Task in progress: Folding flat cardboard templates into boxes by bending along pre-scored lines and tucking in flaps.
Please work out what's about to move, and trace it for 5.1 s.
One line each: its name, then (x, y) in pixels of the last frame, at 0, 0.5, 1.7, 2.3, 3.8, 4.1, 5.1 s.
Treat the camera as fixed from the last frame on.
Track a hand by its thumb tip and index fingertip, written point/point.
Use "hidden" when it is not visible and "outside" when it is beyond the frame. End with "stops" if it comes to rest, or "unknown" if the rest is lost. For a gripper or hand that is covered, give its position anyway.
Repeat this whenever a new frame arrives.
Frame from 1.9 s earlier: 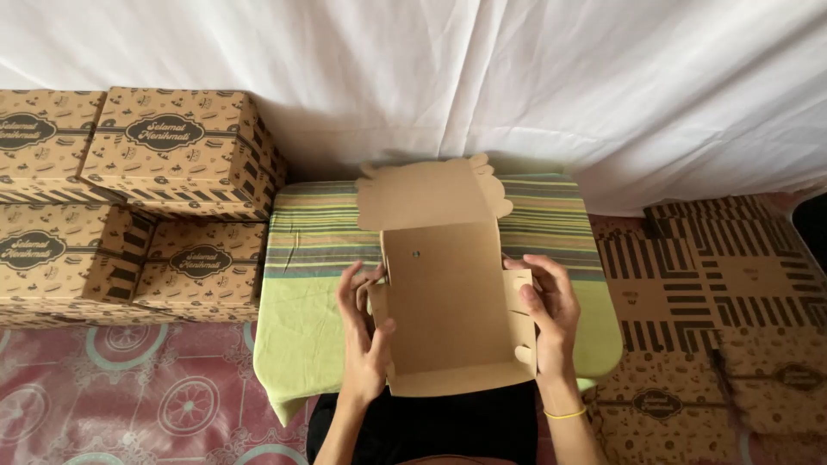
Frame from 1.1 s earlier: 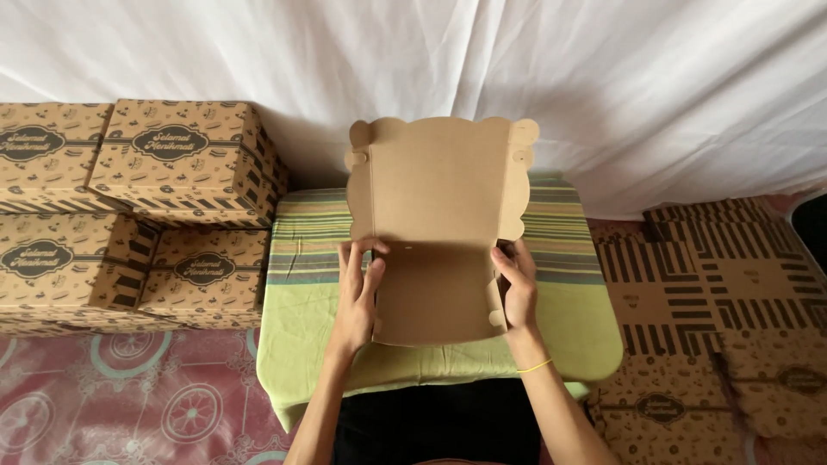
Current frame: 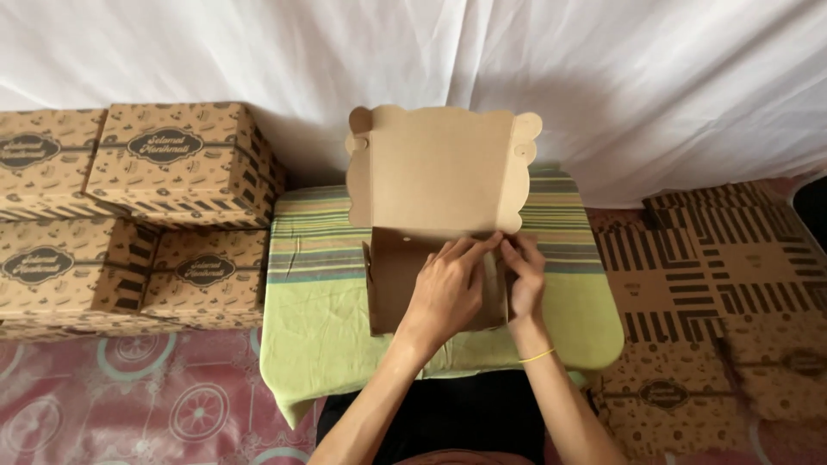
left hand: (478, 268)/(499, 247) (474, 268)/(494, 251) (479, 261)/(495, 253) (485, 257)/(486, 255) (495, 259)/(505, 251) (490, 256)/(506, 227) (482, 250)/(466, 249)
right hand: (507, 244)/(501, 232) (508, 248)/(510, 232) (506, 249)/(519, 229) (499, 248)/(509, 241) stops

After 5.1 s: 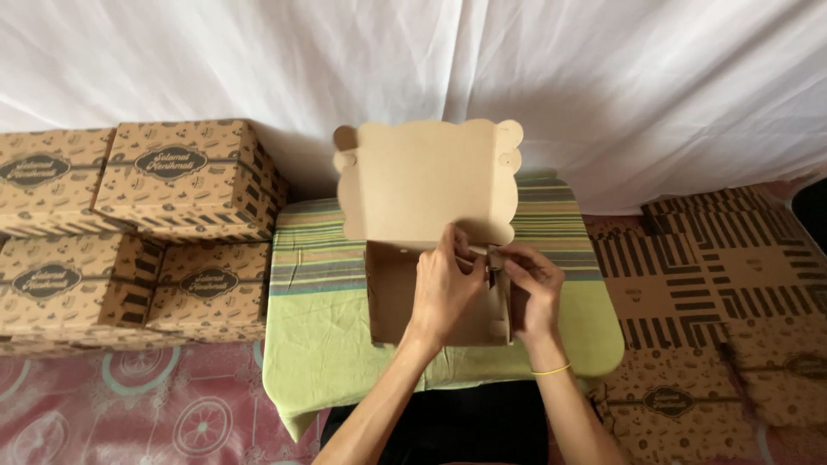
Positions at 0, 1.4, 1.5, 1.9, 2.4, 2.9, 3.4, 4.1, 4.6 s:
brown cardboard box with scalloped lid and striped sides: (432, 234) (438, 235) (436, 235) (437, 233) (449, 230) (442, 223) (443, 230) stops
left hand: (480, 257)/(464, 257) (472, 267)/(460, 253) (472, 269)/(464, 258) (479, 274)/(470, 268) (389, 292)/(371, 256) (384, 293)/(376, 253) (372, 299)/(378, 251) (384, 272)/(380, 261) (386, 272)/(380, 259)
right hand: (503, 257)/(502, 245) (500, 261)/(511, 227) (495, 261)/(525, 220) (492, 261)/(515, 218) (502, 245)/(518, 197) (393, 242)/(379, 240) (395, 261)/(385, 264) (396, 257)/(393, 269) (396, 260)/(394, 270)

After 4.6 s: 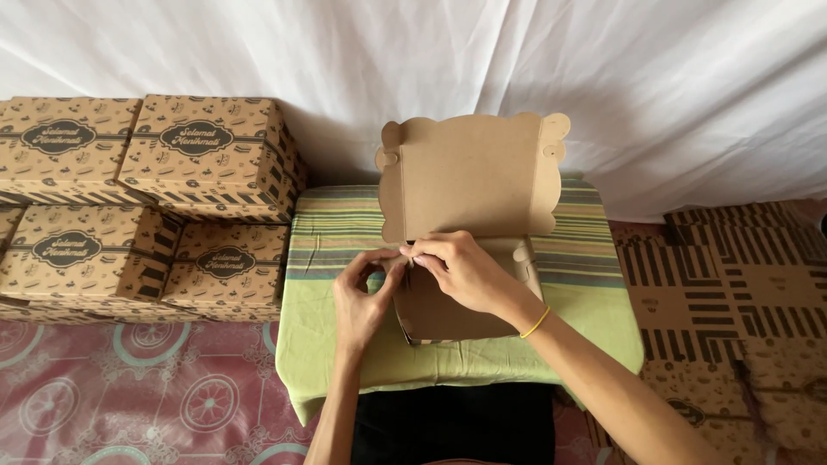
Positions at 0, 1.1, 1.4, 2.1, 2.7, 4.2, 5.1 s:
brown cardboard box with scalloped lid and striped sides: (468, 229) (463, 228) (461, 231) (460, 231) (450, 232) (438, 234) (445, 236)
left hand: (403, 267)/(398, 253) (391, 257)/(397, 251) (392, 263)/(389, 256) (400, 265)/(392, 253) (400, 279)/(404, 255) (381, 268)/(390, 260) (300, 283)/(333, 235)
right hand: (415, 256)/(413, 266) (407, 259)/(411, 252) (403, 262)/(394, 253) (405, 258)/(408, 267) (394, 264)/(405, 281) (408, 295)/(384, 262) (525, 308)/(500, 287)

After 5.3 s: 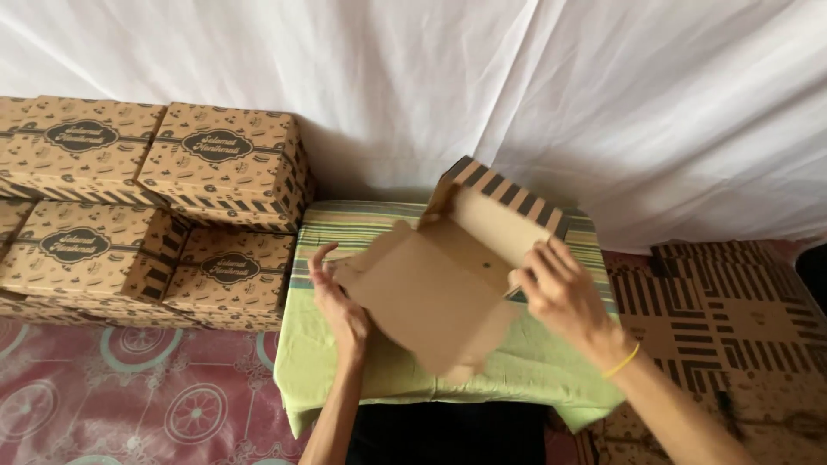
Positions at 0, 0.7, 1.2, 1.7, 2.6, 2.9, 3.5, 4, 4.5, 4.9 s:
brown cardboard box with scalloped lid and striped sides: (459, 262) (465, 256) (464, 256) (463, 251) (466, 250) (468, 248) (475, 238) stops
left hand: (310, 274)/(335, 243) (380, 262)/(382, 272) (376, 318)/(366, 301) (377, 333)/(369, 321) (397, 320)/(396, 315) (404, 323)/(403, 309) (422, 311)/(417, 290) (425, 308)/(420, 289) (415, 303)/(418, 285) (416, 293)/(412, 271)
right hand: (536, 271)/(527, 279) (525, 273)/(509, 272) (514, 356)/(511, 344) (515, 344)/(515, 336) (516, 336)/(517, 327) (520, 328)/(519, 322) (532, 300)/(534, 295) (495, 300)/(490, 296) (430, 317)/(420, 303) (428, 315)/(421, 293)

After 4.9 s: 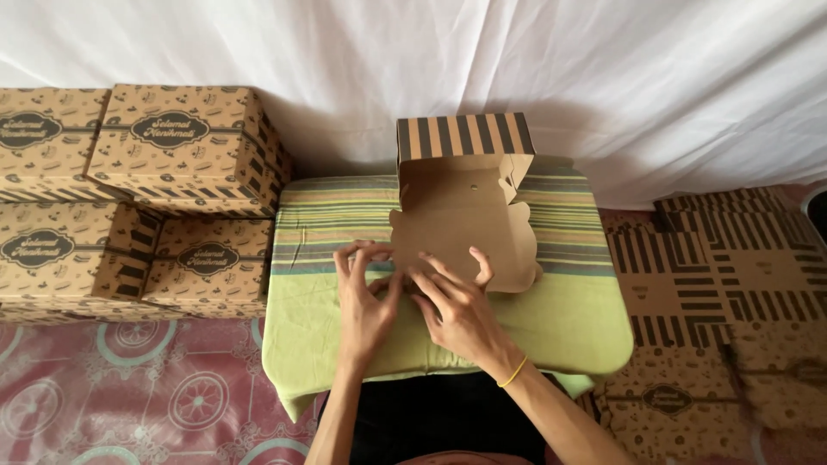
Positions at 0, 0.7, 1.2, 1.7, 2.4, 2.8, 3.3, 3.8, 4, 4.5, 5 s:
left hand: (400, 274)/(393, 252) (412, 281)/(389, 247) (407, 279)/(357, 228) (405, 286)/(332, 218) (407, 291)/(353, 218) (411, 293)/(355, 217) (413, 294)/(359, 217) (414, 296)/(355, 213) (413, 297)/(360, 216) (411, 295)/(361, 214) (407, 289)/(359, 217)
right hand: (414, 296)/(404, 274) (422, 285)/(408, 276) (415, 275)/(406, 274) (420, 274)/(408, 276) (416, 278)/(404, 279) (424, 279)/(405, 285) (425, 280)/(410, 289) (418, 286)/(408, 288) (416, 288)/(408, 293) (413, 285)/(412, 288) (413, 279)/(413, 285)

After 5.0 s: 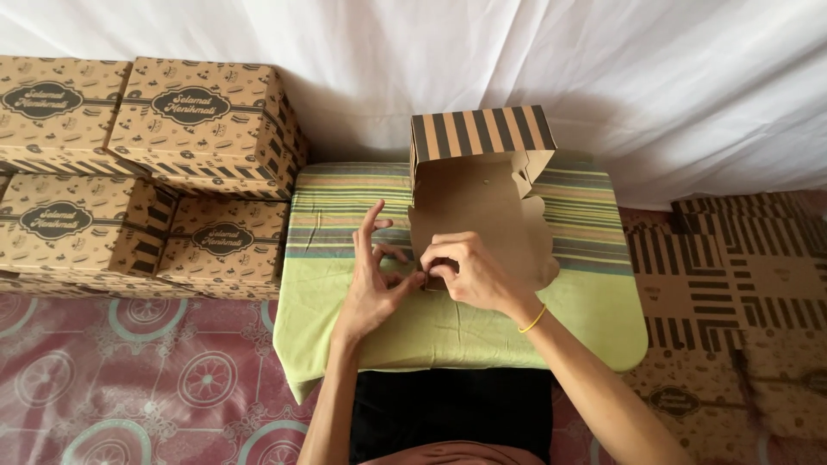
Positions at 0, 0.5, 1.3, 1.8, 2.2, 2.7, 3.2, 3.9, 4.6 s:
brown cardboard box with scalloped lid and striped sides: (481, 200) (482, 199) (483, 199) (482, 198) (483, 199) (480, 202) (469, 207) (455, 205) (451, 202)
left hand: (423, 279)/(378, 204) (422, 276)/(380, 204) (433, 281)/(404, 219) (437, 289)/(427, 230) (425, 284)/(420, 227) (422, 287)/(415, 228) (410, 283)/(401, 230) (515, 313)/(522, 287) (500, 292)/(497, 274)
right hand: (429, 269)/(428, 275) (428, 269)/(425, 274) (433, 275)/(426, 269) (432, 276)/(422, 280) (436, 274)/(427, 266) (428, 277)/(414, 244) (533, 268)/(541, 259) (523, 283)/(521, 279) (512, 287)/(508, 266)

